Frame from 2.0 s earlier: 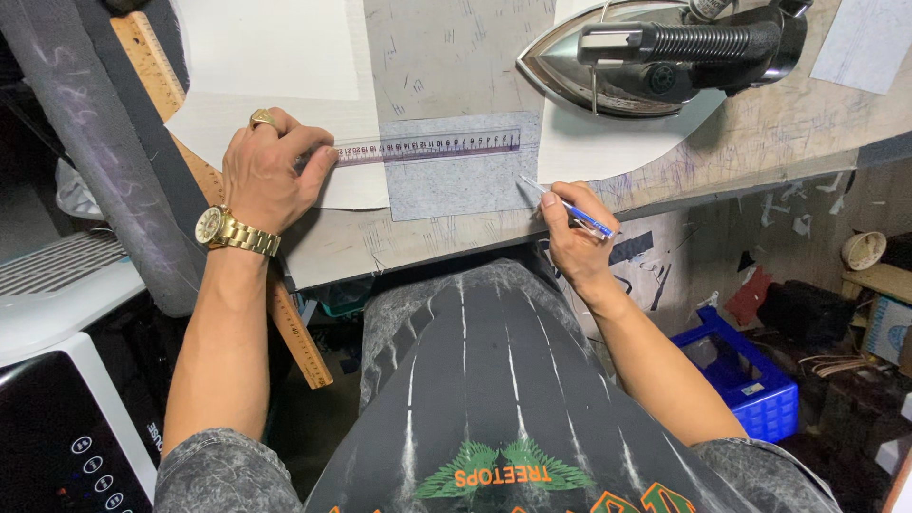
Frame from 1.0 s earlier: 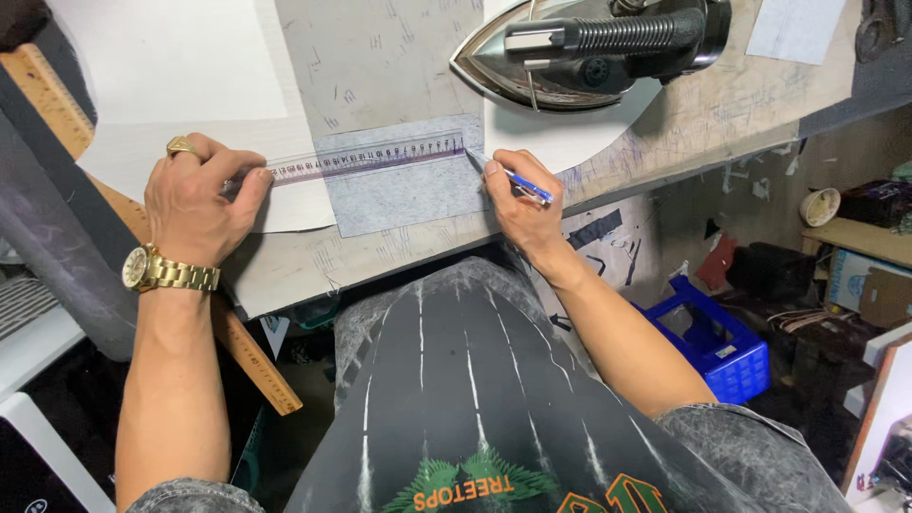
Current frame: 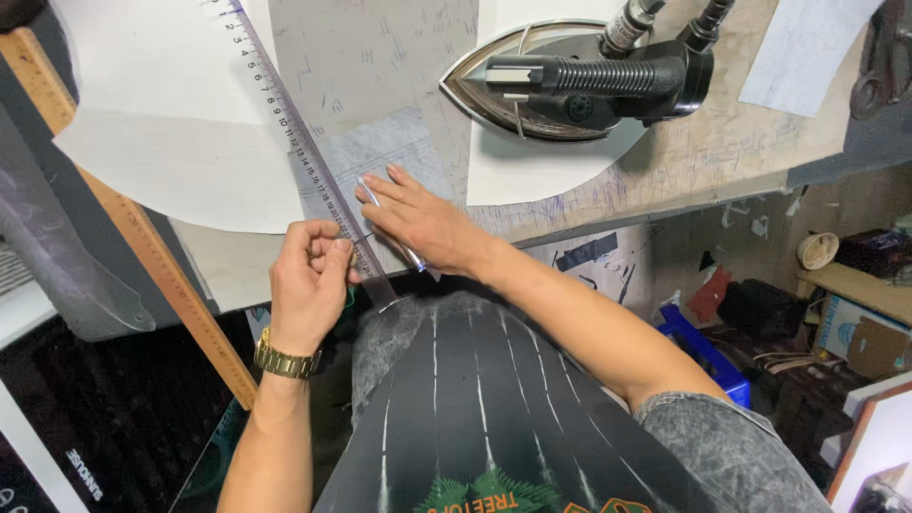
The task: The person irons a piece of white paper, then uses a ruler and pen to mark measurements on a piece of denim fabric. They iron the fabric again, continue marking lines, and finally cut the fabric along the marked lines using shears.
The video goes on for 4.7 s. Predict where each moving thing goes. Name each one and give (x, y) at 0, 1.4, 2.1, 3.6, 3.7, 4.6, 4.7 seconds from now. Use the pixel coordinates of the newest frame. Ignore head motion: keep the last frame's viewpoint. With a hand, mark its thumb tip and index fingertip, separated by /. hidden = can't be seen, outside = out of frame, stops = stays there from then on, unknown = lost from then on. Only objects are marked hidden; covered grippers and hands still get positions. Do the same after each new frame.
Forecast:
clear plastic ruler: (311, 164) (387, 142) (389, 145) (285, 221) (286, 211) (229, 225) (229, 225)
blue ballpoint pen: (398, 232) (458, 166) (449, 170) (413, 230) (418, 240) (322, 160) (326, 163)
blue-grey denim piece: (382, 168) (356, 180) stops
left hand: (339, 240)/(335, 227) (433, 205)/(396, 142) (430, 202)/(395, 141) (298, 261)/(269, 258) (291, 258)/(264, 257) (326, 180)/(321, 158) (327, 180)/(321, 159)
right hand: (377, 221)/(356, 205) (438, 154)/(435, 149) (422, 156)/(421, 159) (407, 234)/(385, 215) (417, 238)/(394, 220) (530, 100)/(556, 57) (530, 113)/(560, 75)

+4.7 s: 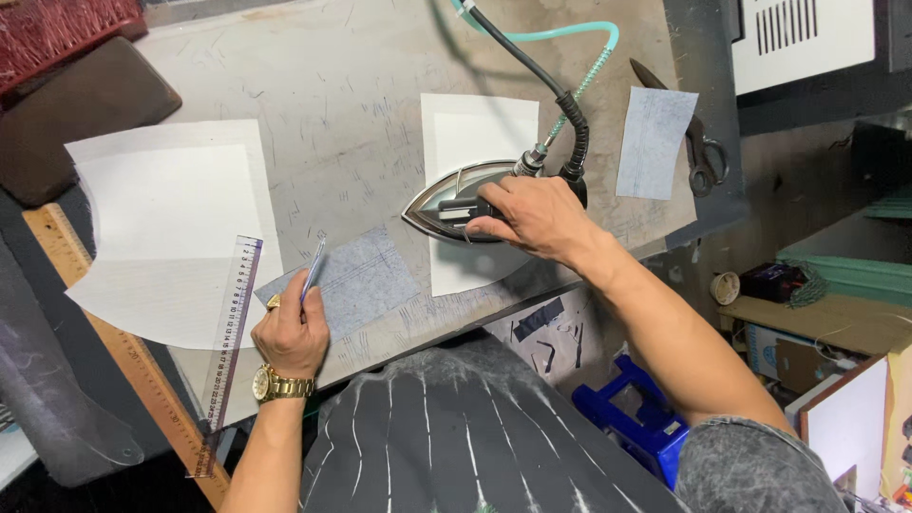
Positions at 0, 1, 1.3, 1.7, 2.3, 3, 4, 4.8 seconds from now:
blue ballpoint pen: (311, 278) (312, 278) (310, 275) (296, 288) (351, 340) (585, 257) (210, 61) (288, 242)
steam iron: (489, 204) (486, 167) (458, 150) stops
blue-grey denim piece: (342, 285) (342, 285) (342, 285) (342, 285) (363, 336) (603, 239) (261, 72) (253, 69)
blue-grey denim piece: (656, 143) (656, 143) (656, 143) (656, 143) (656, 143) (656, 143) (616, 262) (340, 294)
left hand: (313, 292)/(306, 275) (313, 290)/(307, 275) (312, 292)/(304, 276) (302, 307)/(291, 286) (348, 348)/(346, 339) (581, 268)/(582, 263) (211, 85)/(211, 87) (293, 263)/(292, 269)
right hand: (471, 228)/(487, 199) (482, 106)/(505, 146) (452, 83)/(477, 123) (373, 167)/(385, 164) (409, 324)/(402, 316) (638, 181)/(629, 171) (639, 264)/(629, 262) (361, 322)/(358, 296)

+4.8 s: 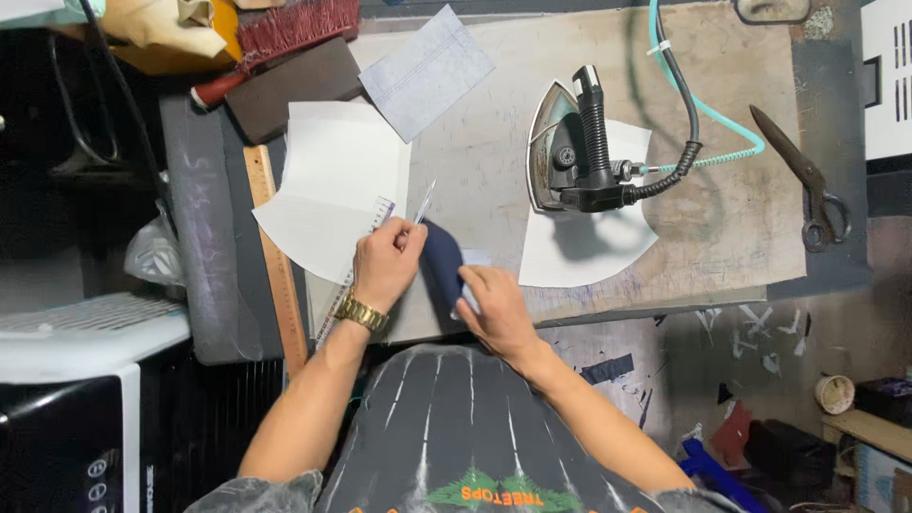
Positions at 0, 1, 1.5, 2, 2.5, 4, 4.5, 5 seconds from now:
clear plastic ruler: (349, 282) (341, 288) (368, 278) (422, 267) (418, 256) (420, 259) (414, 260) (430, 276)
blue ballpoint pen: (420, 211) (462, 286) (456, 299) (491, 324) (489, 291) (450, 300) (461, 310) (451, 317)
blue-grey denim piece: (446, 268) (419, 282) (455, 266) (471, 278) stops
left hand: (421, 228)/(417, 235) (340, 307)/(327, 311) (366, 307)/(359, 301) (433, 309)/(419, 280) (429, 311)/(423, 258) (427, 307)/(423, 257) (415, 313)/(414, 280) (387, 337)/(383, 329)
right hand: (458, 297)/(462, 271) (443, 282)/(453, 265) (439, 285)/(449, 276) (466, 312)/(468, 286) (463, 279)/(464, 276) (437, 289)/(433, 288) (442, 304)/(438, 292) (442, 319)/(435, 302)

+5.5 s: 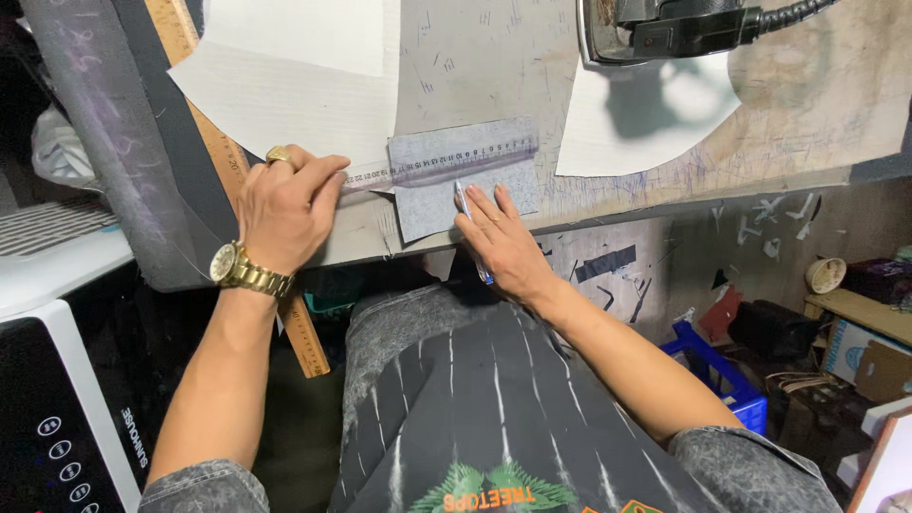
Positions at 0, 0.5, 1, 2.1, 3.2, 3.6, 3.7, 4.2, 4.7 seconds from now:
clear plastic ruler: (403, 171) (387, 146) (399, 163) (387, 166) (389, 166) (415, 171) (437, 184) (509, 153) (510, 155)
blue ballpoint pen: (473, 232) (483, 213) (522, 202) (589, 183) (571, 166) (613, 181) (617, 186) (585, 161) (581, 153)
left hand: (333, 175)/(341, 167) (331, 164)/(331, 156) (351, 168)/(356, 152) (448, 204)/(444, 163) (448, 204)/(446, 162) (412, 196)/(424, 166) (442, 186)/(442, 155) (532, 193)/(512, 125) (528, 191)/(513, 122)
right hand: (465, 236)/(454, 214) (465, 222)/(466, 203) (494, 202)/(500, 188) (571, 170)/(565, 156) (548, 148)/(538, 158) (590, 161)/(576, 171) (592, 166)/(582, 176) (561, 147)/(553, 153) (561, 141)/(552, 146)

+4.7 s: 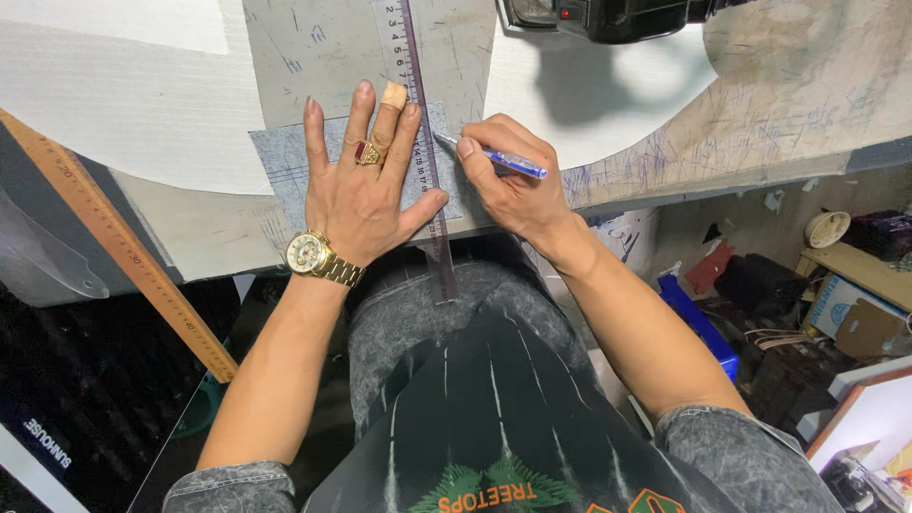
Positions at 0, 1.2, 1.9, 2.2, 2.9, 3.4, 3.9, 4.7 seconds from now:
clear plastic ruler: (420, 145) (420, 147) (271, 176) (159, 121) (147, 113) stops
blue ballpoint pen: (493, 155) (514, 180) (794, 66) (798, 75) stops
steam iron: (587, 14) (587, 14) (587, 14) (587, 14) outside outside outside outside
blue-grey denim piece: (353, 168) (353, 168) (353, 168) (353, 168) (353, 168) (353, 168) (353, 168) (380, 208)
left hand: (448, 187)/(417, 105) (449, 189)/(419, 109) (284, 232)/(258, 230) (189, 166)/(159, 145) (296, 139)/(292, 118) (337, 165)/(317, 147) (323, 173)/(308, 159) (306, 152)/(324, 154)
right hand: (463, 142)/(459, 143) (480, 171)/(476, 183) (790, 87)/(824, 65) (756, 43)/(760, 22) outside outside outside (873, 22)/(844, 40)

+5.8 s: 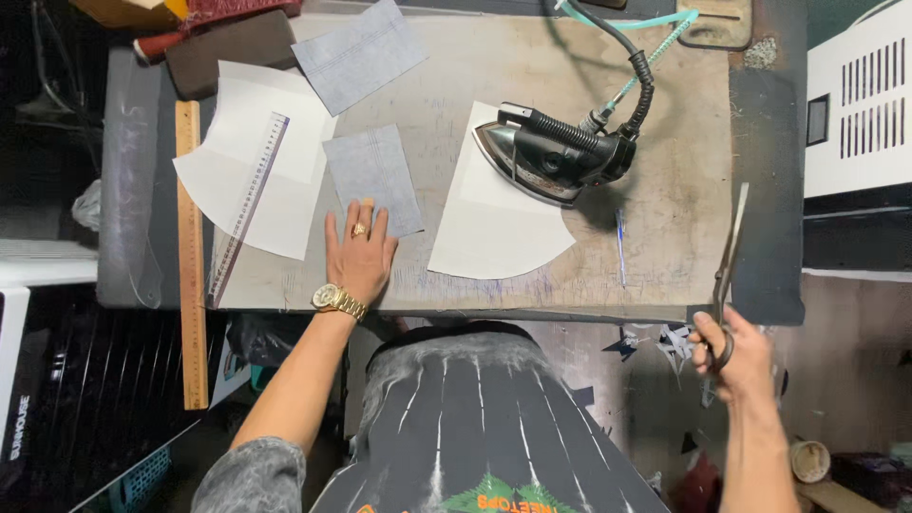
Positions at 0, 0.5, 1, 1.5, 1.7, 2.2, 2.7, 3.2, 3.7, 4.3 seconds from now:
blue-grey denim piece: (373, 182) (379, 208) stops
large black tailor's shears: (724, 282) (465, 350) (432, 344) (420, 339) (418, 339) (421, 342) (421, 346) (418, 338) (417, 318) (417, 316)
left hand: (393, 232)/(386, 204) (367, 257)/(361, 227) (365, 249)/(365, 211) (366, 245)/(364, 209) (365, 243)/(364, 208) (365, 243)/(365, 208) (366, 243)/(364, 206) (366, 242)/(365, 207) (359, 225)/(359, 185) (361, 225)/(360, 185)
right hand: (698, 315)/(705, 314) (454, 388)/(463, 396) (418, 375)/(424, 377) (403, 373)/(412, 368) (402, 372)/(408, 369) (404, 380)/(410, 380) (402, 393)/(421, 375) (400, 388)/(406, 370) (397, 355)/(407, 352) (394, 353)/(405, 350)

